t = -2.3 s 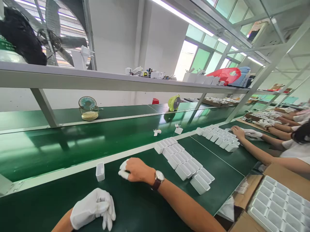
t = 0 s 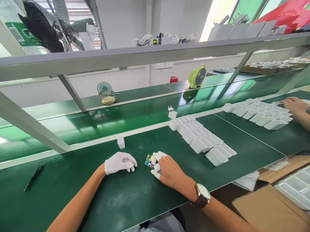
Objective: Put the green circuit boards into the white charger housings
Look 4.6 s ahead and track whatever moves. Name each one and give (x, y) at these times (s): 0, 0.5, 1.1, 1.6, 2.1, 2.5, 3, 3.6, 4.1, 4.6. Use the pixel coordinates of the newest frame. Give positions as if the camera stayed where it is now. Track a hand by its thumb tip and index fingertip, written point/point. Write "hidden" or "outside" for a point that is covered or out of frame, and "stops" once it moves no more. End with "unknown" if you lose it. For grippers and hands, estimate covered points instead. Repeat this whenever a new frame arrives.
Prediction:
white charger housing: (121, 142) (121, 141) (123, 149) (124, 152) (124, 153) (124, 153) (124, 153) (131, 152) (127, 153) (126, 155)
green circuit board with plug: (151, 162) (144, 141) (122, 142) (116, 146) (114, 147) (115, 148) (115, 148) (120, 147) (119, 144) (118, 147)
left hand: (134, 164)/(135, 165) (123, 148)/(117, 134) (127, 154)/(124, 142) (130, 155)/(125, 143) (130, 155)/(126, 143) (130, 155)/(127, 144) (131, 155)/(127, 144) (131, 157)/(131, 151) (127, 151)/(130, 150) (128, 152)/(129, 146)
right hand: (154, 169)/(156, 165) (150, 147)/(144, 138) (139, 150)/(133, 140) (137, 152)/(129, 144) (137, 153)/(127, 145) (137, 153)/(127, 144) (137, 153)/(128, 144) (136, 153)/(132, 143) (135, 157)/(128, 152) (135, 158)/(127, 155)

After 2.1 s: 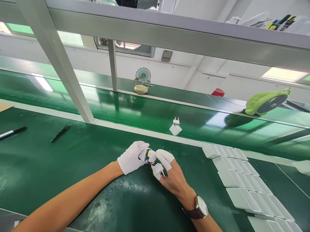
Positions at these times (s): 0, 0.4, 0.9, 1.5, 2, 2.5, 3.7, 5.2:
white charger housing: (144, 155) (144, 155) (144, 155) (151, 158) (149, 159) (147, 159) (150, 161) (149, 161)
left hand: (147, 158)/(148, 144) (146, 158)/(149, 145) (148, 159)/(149, 146) (148, 162)/(150, 154) (148, 155)/(150, 154) (148, 156)/(150, 148) (150, 164)/(148, 143) (150, 164)/(148, 144)
right hand: (160, 164)/(156, 152) (159, 163)/(155, 151) (158, 163)/(156, 151) (158, 164)/(159, 151) (155, 166)/(149, 157) (153, 166)/(147, 159) (155, 165)/(153, 157) (154, 169)/(151, 154)

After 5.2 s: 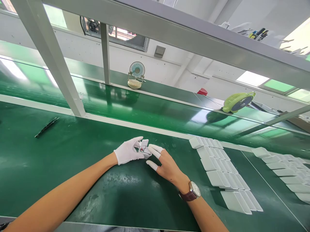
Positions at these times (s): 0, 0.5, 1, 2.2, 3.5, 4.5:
left hand: (145, 155)/(143, 137) (144, 156)/(143, 137) (145, 156)/(143, 142) (145, 156)/(145, 142) (143, 154)/(141, 134) (146, 153)/(149, 139)
right hand: (149, 160)/(147, 147) (148, 162)/(144, 147) (149, 158)/(145, 148) (150, 158)/(147, 149) (150, 153)/(146, 147) (151, 144)/(146, 145)

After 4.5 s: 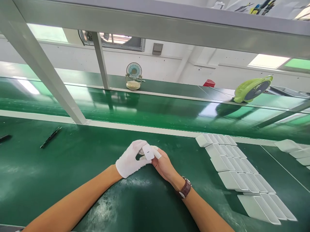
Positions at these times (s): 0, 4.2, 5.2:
white charger housing: (148, 153) hidden (8, 105)
left hand: (146, 156)/(148, 142) (159, 135)/(152, 137) (152, 145)/(151, 137)
right hand: (151, 147)/(146, 148) (146, 155)/(151, 154) unknown

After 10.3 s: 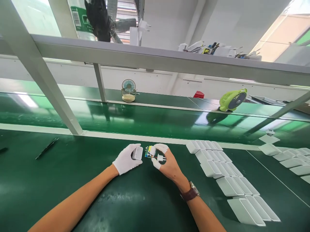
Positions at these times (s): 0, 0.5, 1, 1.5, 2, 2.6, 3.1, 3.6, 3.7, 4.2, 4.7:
green circuit board with plug: (151, 152) (145, 155) (145, 157) (144, 157) (144, 156) (147, 155) (145, 157) (148, 153) (147, 154) (144, 156) (144, 157)
left hand: (139, 160)/(140, 144) (141, 160)/(141, 146) (141, 160)/(142, 147) (141, 159)/(142, 148) (140, 157)/(142, 148) (141, 164)/(140, 143) (141, 163)/(143, 150) (140, 163)/(137, 143) (139, 161)/(138, 145) (139, 159)/(141, 147) (141, 159)/(142, 148)
right hand: (155, 158)/(153, 146) (151, 163)/(149, 149) (150, 163)/(148, 149) (150, 163)/(147, 148) (150, 163)/(146, 150) (151, 162)/(151, 148) (150, 165)/(150, 150) (153, 160)/(153, 146) (152, 160)/(151, 146) (150, 162)/(147, 149) (150, 162)/(146, 148)

